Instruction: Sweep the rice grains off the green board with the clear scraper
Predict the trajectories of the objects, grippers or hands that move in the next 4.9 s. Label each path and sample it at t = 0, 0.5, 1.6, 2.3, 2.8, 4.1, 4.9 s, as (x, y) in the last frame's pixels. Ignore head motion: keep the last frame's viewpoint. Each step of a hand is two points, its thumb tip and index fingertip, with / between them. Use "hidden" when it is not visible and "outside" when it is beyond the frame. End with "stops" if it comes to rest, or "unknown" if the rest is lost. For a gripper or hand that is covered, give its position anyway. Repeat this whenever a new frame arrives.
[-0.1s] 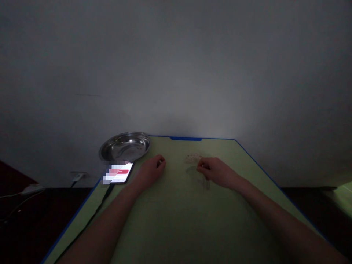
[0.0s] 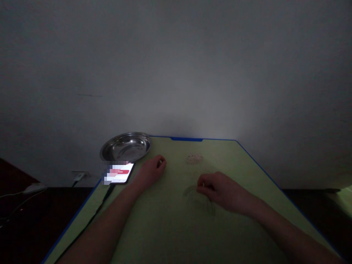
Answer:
clear plastic scraper: (200, 198) (208, 178) (228, 169) (207, 164) (239, 161) (226, 154) (206, 153)
right hand: (199, 189)/(200, 193) (207, 170)/(208, 174) (229, 164)/(226, 168) (205, 159)/(203, 160) (234, 156)/(234, 154) (221, 152)/(221, 151) (204, 149)/(204, 147)

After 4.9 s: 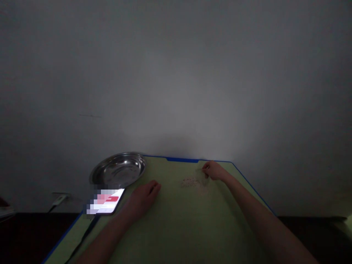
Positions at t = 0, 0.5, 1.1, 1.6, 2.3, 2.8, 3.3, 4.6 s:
clear plastic scraper: (203, 176) (191, 176) (182, 198) (191, 181) (205, 180) (193, 182) (184, 213) (192, 212)
pile of rice grains: (191, 183) (191, 183) (179, 200) (182, 205) (182, 205) (182, 205) (183, 222) (182, 231)
right hand: (201, 171)/(201, 170) (187, 170)/(187, 167) (181, 191)/(180, 193) (190, 177)/(188, 178) (201, 173)/(201, 170) (188, 176)/(188, 173) (181, 205)/(178, 208) (192, 205)/(190, 208)

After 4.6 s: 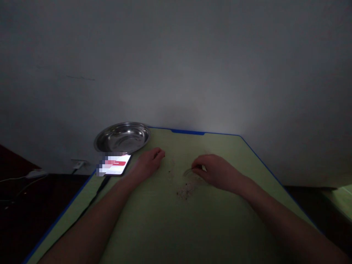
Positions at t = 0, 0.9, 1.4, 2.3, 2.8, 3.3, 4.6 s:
clear plastic scraper: (195, 176) (209, 231) (192, 254) (218, 213) (215, 219) (212, 231) (209, 235)
pile of rice grains: (186, 191) (194, 193) (194, 193) (194, 194) (196, 189) stops
right hand: (196, 171)/(194, 173) (211, 223)/(208, 231) (193, 241)/(190, 249) (214, 202)/(212, 205) (212, 213)/(211, 219) (210, 223)/(209, 229) (208, 227)/(207, 236)

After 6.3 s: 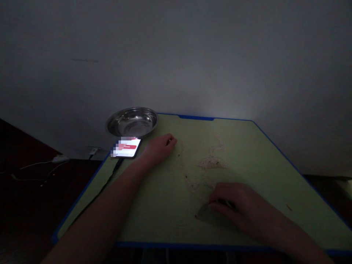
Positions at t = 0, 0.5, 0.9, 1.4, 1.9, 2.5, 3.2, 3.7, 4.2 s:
clear plastic scraper: (212, 214) (212, 217) (208, 234) (199, 210) (191, 164) (177, 150) (194, 193) (189, 188) (191, 201)
left hand: (175, 141)/(174, 145) (175, 141)/(174, 145) (175, 141)/(174, 145) (175, 141)/(173, 146) (173, 139)/(171, 146) (169, 134)/(170, 140) (171, 136)/(171, 143) stops
right hand: (213, 205)/(213, 213) (212, 209)/(212, 217) (206, 225)/(208, 235) (203, 201)/(200, 205) (189, 157)/(190, 159) (173, 148)/(172, 150) (195, 184)/(197, 188) (188, 182)/(189, 184) (188, 194)/(189, 196)

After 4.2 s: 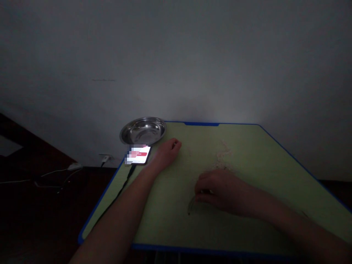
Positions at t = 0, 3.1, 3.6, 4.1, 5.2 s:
clear plastic scraper: (201, 205) (231, 172) (229, 167) (238, 190) (251, 220)
right hand: (198, 198)/(199, 200) (227, 162)/(229, 169) (224, 158)/(224, 162) (230, 178)/(233, 185) (245, 211)/(247, 218)

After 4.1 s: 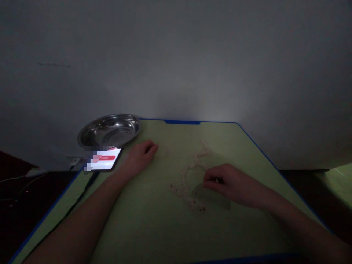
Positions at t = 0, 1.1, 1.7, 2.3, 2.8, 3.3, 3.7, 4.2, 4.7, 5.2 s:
clear plastic scraper: (212, 195) (221, 227) (196, 181) (205, 170) (214, 195) (218, 205) (218, 217) (203, 244) (209, 246) (220, 201)
pile of rice grains: (189, 188) (189, 188) (185, 184) stops
right hand: (205, 183)/(208, 190) (216, 218)/(219, 224) (190, 173)/(194, 176) (200, 160)/(206, 166) (207, 185)/(211, 193) (210, 194)/(213, 201) (211, 205)/(214, 213) (198, 231)/(204, 235) (202, 239)/(206, 244) (215, 188)/(216, 194)

